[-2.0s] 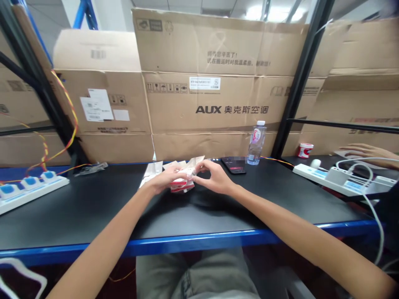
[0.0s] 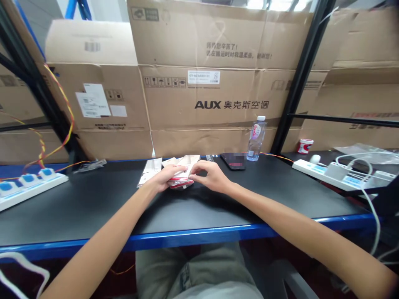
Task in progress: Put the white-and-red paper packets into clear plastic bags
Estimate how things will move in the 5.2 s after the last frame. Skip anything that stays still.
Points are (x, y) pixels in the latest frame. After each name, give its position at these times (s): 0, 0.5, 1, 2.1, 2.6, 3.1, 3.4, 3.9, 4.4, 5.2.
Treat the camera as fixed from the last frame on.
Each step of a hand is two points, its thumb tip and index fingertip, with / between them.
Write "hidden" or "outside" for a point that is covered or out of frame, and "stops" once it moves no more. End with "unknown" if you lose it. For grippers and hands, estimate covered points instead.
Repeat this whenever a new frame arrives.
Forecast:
white-and-red packet in clear sleeve: (186, 168) (182, 154) (191, 155) (189, 157) (182, 160) (151, 170) (149, 172) stops
clear plastic stencil ruler: hidden hidden hidden hidden (210, 160) (208, 161) (208, 163) (212, 168) (194, 167) (198, 170)
left hand: (190, 169)/(189, 172) (187, 158)/(187, 162) (190, 161)/(192, 166) (189, 158)/(187, 164) (187, 164)/(179, 161) (156, 171)/(144, 164) (177, 170)/(175, 168) (188, 180)/(180, 177) (189, 183)/(191, 172) (191, 180)/(184, 175)
right hand: (191, 178)/(191, 177) (195, 170)/(187, 169) (193, 172)/(194, 171) (196, 174)/(197, 162) (192, 176)/(194, 171) (208, 175)/(207, 173) (213, 172)/(210, 168) (219, 167)/(216, 163) (201, 171)/(196, 167) (209, 172)/(209, 173)

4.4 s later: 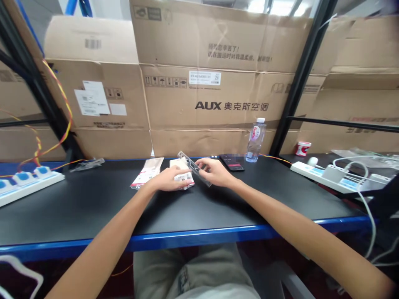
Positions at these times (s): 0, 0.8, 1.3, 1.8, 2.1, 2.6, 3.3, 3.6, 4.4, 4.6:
white-and-red packet in clear sleeve: (181, 172) (182, 171) (181, 171) (182, 171) (184, 170) (187, 169) (186, 166) (193, 166) (158, 158) (150, 168)
left hand: (189, 183)/(191, 172) (191, 180)/(184, 175) (183, 177)/(181, 171) (182, 173)/(178, 170) (184, 170)/(179, 171) (187, 170)/(184, 173) (183, 162)/(183, 166) (191, 166)/(193, 165) (153, 161)/(150, 150) (145, 167)/(141, 157)
right hand: (202, 172)/(197, 168) (209, 172)/(209, 174) (211, 175)/(210, 176) (208, 175)/(206, 175) (200, 174)/(197, 171) (193, 176)/(196, 171) (200, 165)/(198, 155) (201, 160)/(204, 154) (214, 171)/(213, 161) (214, 171)/(214, 157)

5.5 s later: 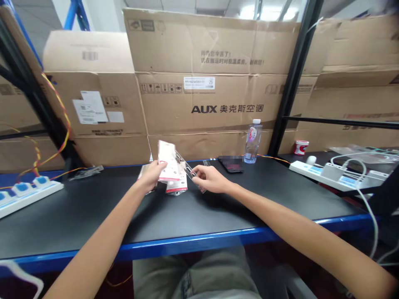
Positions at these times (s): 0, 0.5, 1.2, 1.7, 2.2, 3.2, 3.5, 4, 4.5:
white-and-red packet in clear sleeve: (168, 161) (166, 158) (169, 153) (168, 152) (181, 161) (180, 160) stops
clear plastic stencil ruler: (190, 171) (187, 170) (191, 166) (190, 166) (196, 169) (192, 161) (191, 161) (190, 163) hidden
left hand: (170, 165)/(169, 165) (171, 164)/(169, 158) (168, 160)/(169, 157) (166, 159)/(168, 155) (178, 167)/(180, 164) stops
right hand: (196, 181)/(193, 178) (195, 182)/(191, 180) (194, 176)/(193, 174) (193, 177)/(193, 175) (192, 174)/(195, 173) (194, 171)/(198, 167) (195, 172)/(197, 167) (195, 171)/(196, 168) (194, 175)/(191, 170)

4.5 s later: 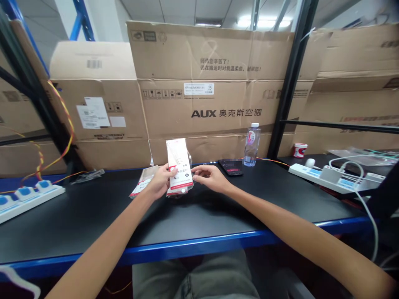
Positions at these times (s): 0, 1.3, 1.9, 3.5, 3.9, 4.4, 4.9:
white-and-red packet in clear sleeve: (179, 166) (180, 165) (190, 176) (148, 180) stops
clear plastic stencil ruler: hidden hidden hidden (200, 185) (204, 200) (198, 188) (205, 178)
left hand: (181, 169)/(181, 165) (185, 170)/(182, 171) (194, 183)/(189, 172) unknown
right hand: (194, 178)/(191, 173) (192, 172)/(191, 171) (194, 172)/(196, 174) (200, 184)/(194, 180) (198, 196)/(194, 193) (200, 189)/(198, 188) (207, 180)/(202, 176)

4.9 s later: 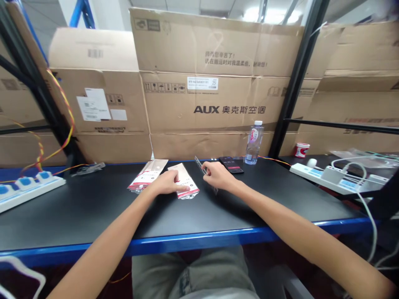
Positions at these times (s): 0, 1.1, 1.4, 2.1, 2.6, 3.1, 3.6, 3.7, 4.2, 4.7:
white-and-red packet in clear sleeve: (184, 180) (193, 178) (191, 176) (191, 173) (191, 173) (190, 175) (189, 175) (189, 175) (192, 175) (193, 175)
clear plastic stencil ruler: (206, 174) (213, 188) (211, 191) (213, 198) (215, 184) (217, 179) (215, 179) (213, 180) (209, 178) (205, 181)
left hand: (189, 189)/(177, 183) (186, 185)/(181, 181) (178, 181)/(181, 178) (184, 180)/(180, 180) (184, 179)/(179, 180) (182, 179)/(178, 180) (183, 181)/(176, 181) (184, 182)/(177, 181) (189, 187)/(181, 183) (191, 186)/(182, 184)
right hand: (208, 176)/(203, 172) (208, 181)/(207, 177) (208, 183)/(206, 179) (211, 192)/(210, 195) (212, 182)/(211, 181) (213, 179)/(212, 178) (213, 179)/(212, 176) (212, 179)/(211, 177) (207, 177)/(206, 173) (202, 178)/(205, 174)

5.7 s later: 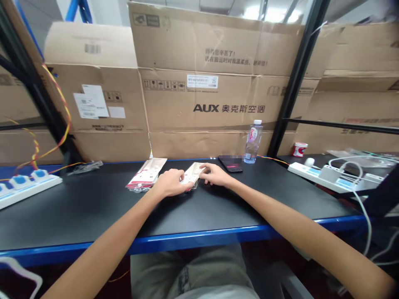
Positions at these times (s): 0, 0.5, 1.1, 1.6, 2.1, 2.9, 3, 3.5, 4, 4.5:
white-and-red packet in clear sleeve: (147, 173) (147, 173) (147, 173) (147, 173) (147, 173) (147, 173) (147, 173) (147, 173) (152, 172) (165, 173)
white-and-red packet in clear sleeve: (193, 174) (194, 174) (195, 175) (195, 176) (195, 177) (195, 178) (195, 179) (190, 181) (197, 179) (200, 180)
left hand: (193, 184)/(183, 183) (197, 188)/(185, 182) (193, 183)/(186, 183) (195, 187)/(190, 181) (196, 185)/(192, 182) (196, 183)/(191, 184) (195, 183)/(191, 183) (172, 167)/(174, 164) (152, 171)/(148, 166) (164, 171)/(161, 164)
right hand: (199, 177)/(198, 169) (201, 177)/(198, 173) (203, 176)/(200, 173) (205, 174)/(201, 170) (203, 177)/(200, 179) (210, 177)/(200, 179) (210, 178)/(199, 180) (202, 177)/(199, 179) (207, 173)/(200, 171) (208, 174)/(203, 175)

